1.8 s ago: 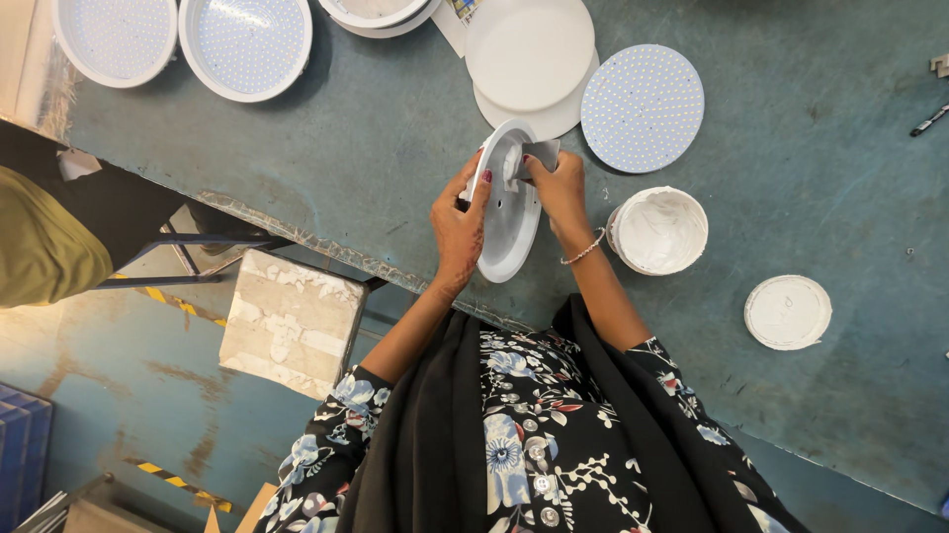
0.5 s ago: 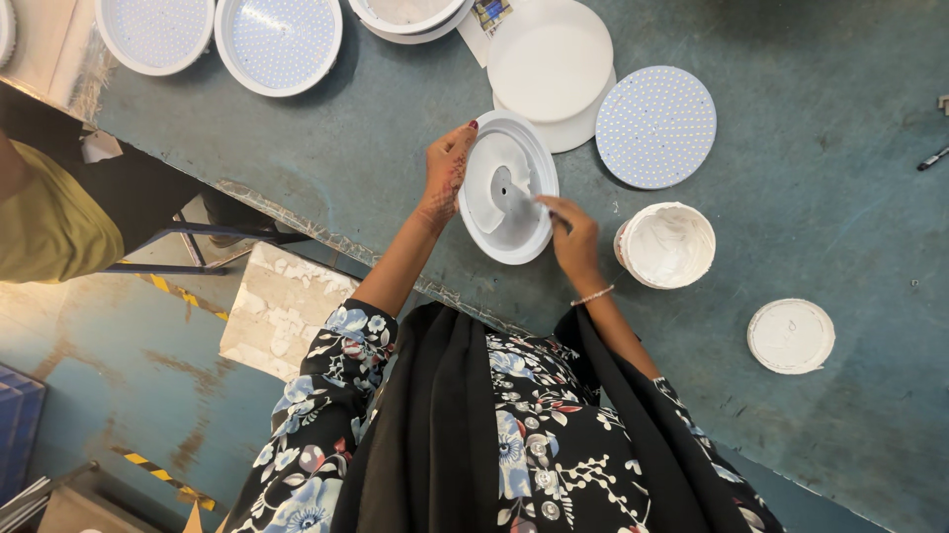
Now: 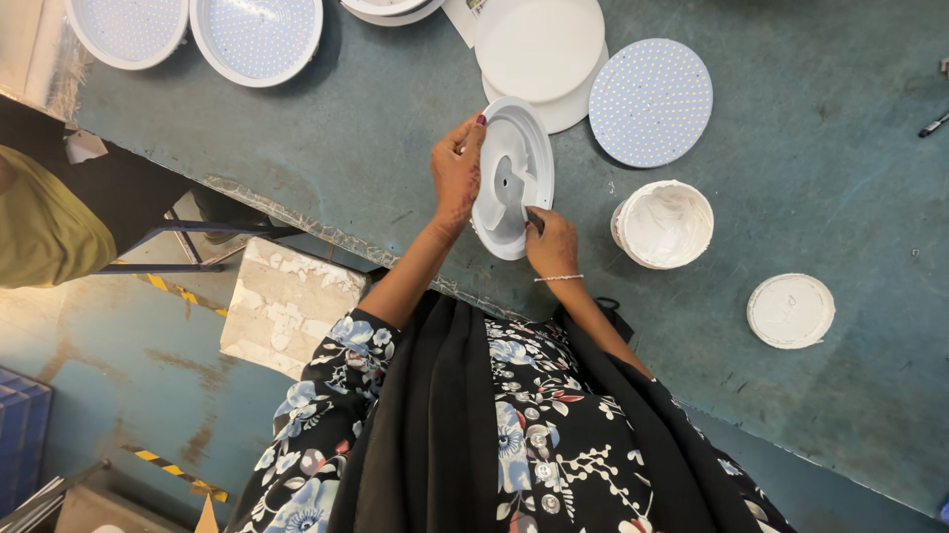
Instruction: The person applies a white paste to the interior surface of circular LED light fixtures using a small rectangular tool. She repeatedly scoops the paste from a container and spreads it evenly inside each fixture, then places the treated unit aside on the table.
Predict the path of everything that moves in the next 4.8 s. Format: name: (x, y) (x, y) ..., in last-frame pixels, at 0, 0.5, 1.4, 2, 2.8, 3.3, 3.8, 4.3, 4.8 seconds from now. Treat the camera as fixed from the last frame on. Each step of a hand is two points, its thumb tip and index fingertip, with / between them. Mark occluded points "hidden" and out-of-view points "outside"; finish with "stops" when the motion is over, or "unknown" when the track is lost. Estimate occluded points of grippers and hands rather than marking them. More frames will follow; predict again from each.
round white light housing: (510, 179) (498, 190) (479, 186) (481, 186) (482, 187) (484, 182) stops
small rectangular metal scraper: (534, 221) (515, 201) (517, 220) (487, 184) (453, 234) (478, 181) (513, 177) (527, 175) (533, 177)
left hand: (481, 122)/(486, 113) (477, 145)/(478, 131) (439, 143)/(443, 131) (455, 143)/(460, 127) (450, 114)/(466, 130) (451, 112)/(459, 135) (449, 115)/(462, 131) (444, 117)/(456, 120) (447, 120)/(457, 122)
right hand: (530, 225)/(528, 207) (508, 208)/(506, 187) (510, 226)/(509, 213) (492, 182)/(493, 162) (465, 238)/(445, 218) (486, 185)/(472, 168) (516, 182)/(509, 167) (517, 181)/(514, 166) (523, 186)/(529, 186)

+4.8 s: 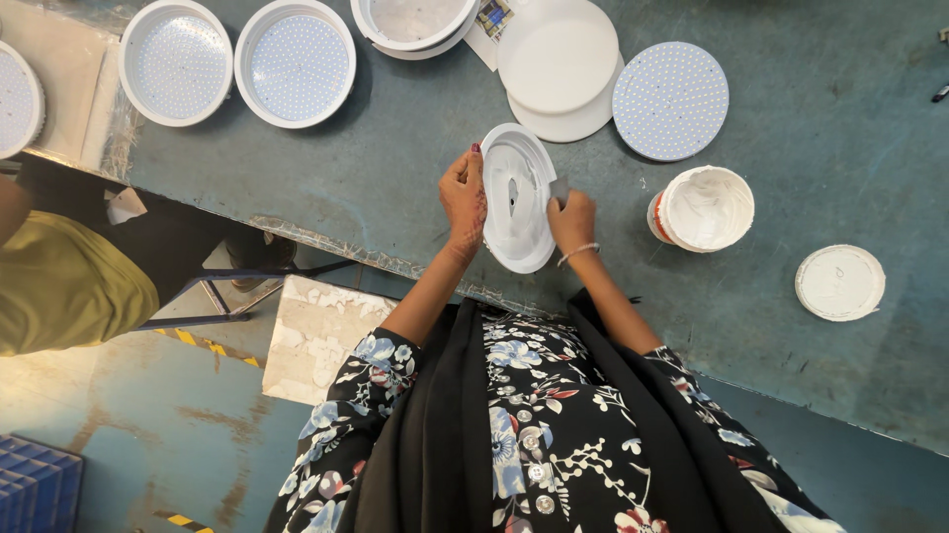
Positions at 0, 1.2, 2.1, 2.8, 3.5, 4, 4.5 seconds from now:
round white light housing: (517, 198) (522, 208) (521, 209) (523, 210) (486, 220) (470, 224) (494, 211)
small rectangular metal scraper: (559, 192) (505, 169) (528, 244) (510, 225) (538, 260) (559, 184) (586, 172)
left hand: (476, 150)/(484, 151) (480, 158)/(487, 156) (472, 144)/(484, 152) (477, 146)/(484, 146) (470, 132)/(483, 139) (469, 124)/(480, 133) (471, 125)/(479, 138)
right hand: (550, 202)/(556, 201) (507, 178)/(502, 162) (534, 242)/(519, 229) (508, 228)/(505, 214) (546, 259)/(520, 245) (559, 189)/(553, 174) (575, 177)/(574, 167)

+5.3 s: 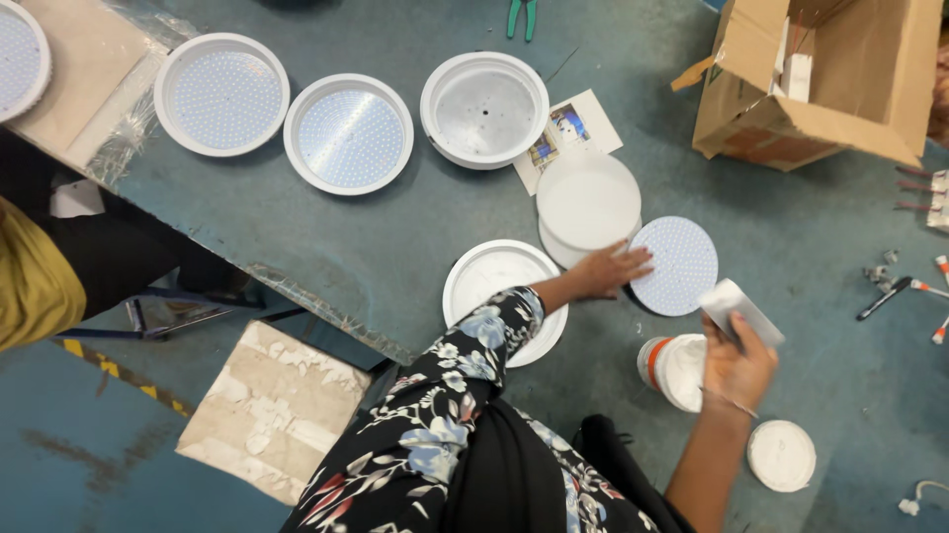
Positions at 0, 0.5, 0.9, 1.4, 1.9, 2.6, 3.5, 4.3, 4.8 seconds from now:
small rectangular metal scraper: (740, 314) (815, 363) (730, 274) (700, 245) (714, 226) (752, 262) (681, 330) (698, 347) (679, 359)
round LED board with metal back: (672, 265) (692, 233) (621, 286) (592, 309) (583, 328) (557, 341) (570, 332) (646, 307) (667, 308)
left hand: (615, 296)/(652, 263) (655, 237)/(664, 231) (577, 205)/(573, 226) (539, 224)/(577, 228) (524, 227)/(604, 249) (508, 229)/(578, 232) (502, 234)/(565, 234) (511, 243)/(567, 252) (514, 246)/(568, 255)
right hand: (739, 320)/(742, 311) (814, 365)/(818, 353) (735, 278)/(732, 263) (709, 246)/(692, 230) (724, 230)/(711, 216) (755, 262)/(751, 252) (679, 329)/(677, 317) (703, 347)/(701, 338) (684, 357)/(682, 346)

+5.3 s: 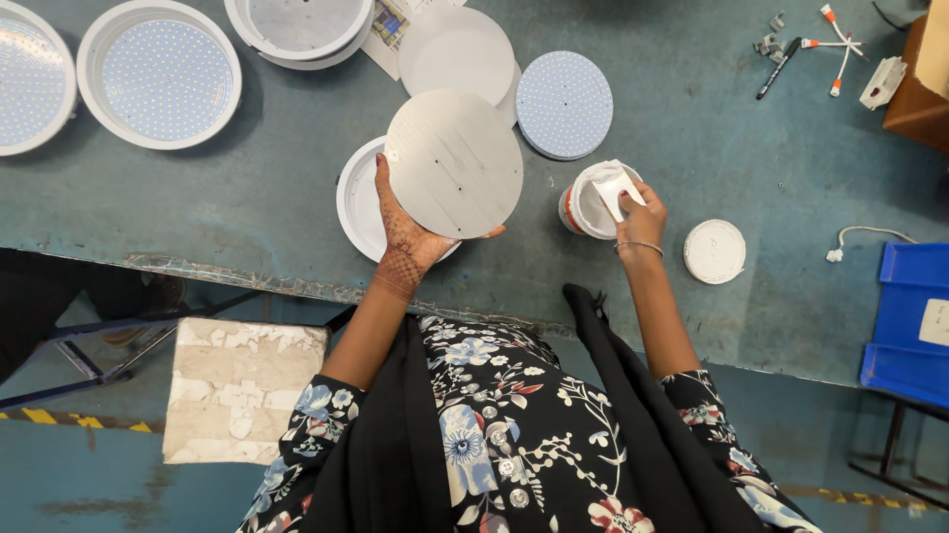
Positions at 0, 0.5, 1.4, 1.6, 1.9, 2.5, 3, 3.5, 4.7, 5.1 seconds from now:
small rectangular metal scraper: (618, 192) (647, 179) (467, 123) (459, 130) (509, 112) (499, 116) (524, 117) (529, 94) (511, 110) (471, 153)
round LED board with metal back: (454, 163) (504, 165) (476, 148) (467, 148) (456, 145) (460, 129) (472, 120) (471, 119) (467, 117) (460, 134)
left hand: (373, 154)/(442, 139) (444, 138)/(507, 140) (422, 125)/(471, 119) (411, 119)/(464, 113) (410, 121)/(462, 122) (445, 136)/(459, 130) (451, 142)/(465, 124) (454, 136)/(470, 131) (451, 128)/(472, 132) (428, 112)/(468, 130)
right hand: (622, 194)/(623, 177) (650, 184)/(645, 168) (483, 169)/(462, 133) (481, 175)/(458, 146) (509, 116)/(502, 103) (485, 124)/(479, 97) (507, 118)/(504, 110) (513, 100)/(515, 86) (488, 113)/(490, 88) (460, 151)/(454, 122)

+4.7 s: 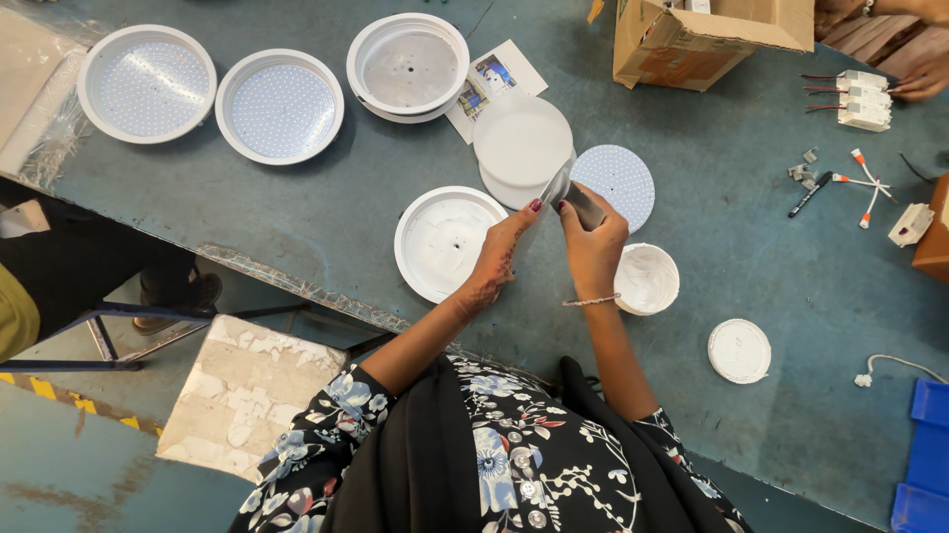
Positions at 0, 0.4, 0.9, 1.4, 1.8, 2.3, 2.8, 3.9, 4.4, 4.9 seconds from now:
small rectangular metal scraper: (583, 206) (544, 231) (524, 262) (567, 223) (560, 228) (567, 215) (596, 163) (519, 206) (563, 212) (528, 253)
round LED board with metal back: (543, 204) (534, 216) (531, 212) (528, 195) (531, 178) (545, 156) (536, 183) (528, 204) (531, 208) (518, 196)
left hand: (531, 209)/(542, 218) (517, 192)/(539, 215) (498, 166)/(541, 173) (488, 161)/(531, 167) (499, 165)/(533, 166) (540, 183)/(543, 154) (511, 186)/(523, 175) (487, 169)/(535, 179) (480, 167)/(537, 179) (466, 156)/(523, 160)
right hand: (563, 204)/(569, 186) (536, 227)/(538, 204) (542, 263)/(528, 240) (565, 226)/(562, 206) (544, 229)/(556, 216) (545, 217)/(556, 189) (581, 171)/(584, 143) (528, 215)/(515, 194) (564, 215)/(551, 199) (541, 250)/(528, 230)

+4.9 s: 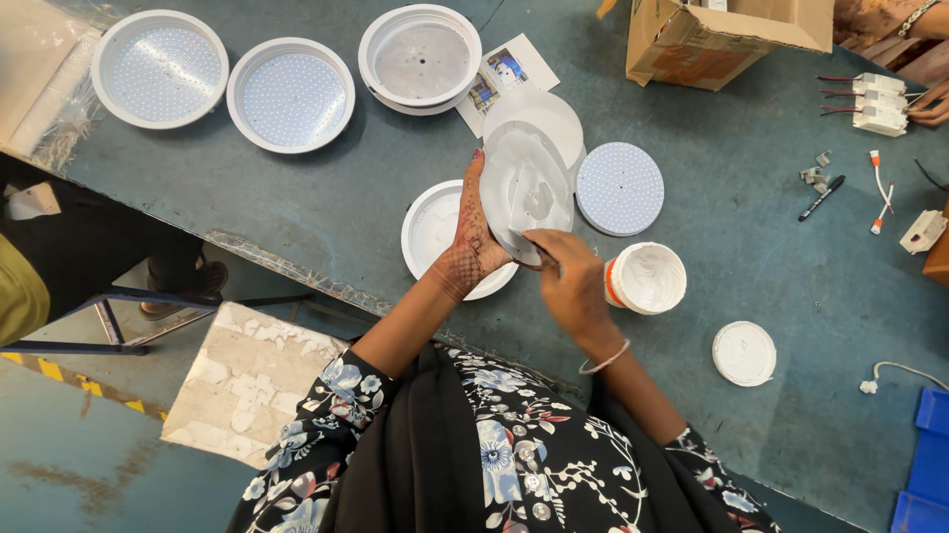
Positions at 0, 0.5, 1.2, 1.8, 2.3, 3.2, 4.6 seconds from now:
small rectangular metal scraper: (535, 250) (543, 220) (532, 193) (577, 169) (605, 189) (611, 175) (554, 246)
round LED board with metal back: (526, 194) (519, 190) (533, 204) (537, 205) (538, 198) (546, 209) hidden
left hand: (476, 152)/(533, 159) (472, 154)/(527, 159) (499, 173)/(535, 181) (510, 181)/(545, 188) (514, 186)/(541, 191) (531, 197)/(553, 207) unknown
right hand: (548, 247)/(536, 227) (554, 228)/(543, 211) (532, 208)/(532, 175) (558, 173)/(567, 163) (588, 187)/(588, 192) (589, 174)/(597, 171) (561, 247)/(554, 227)

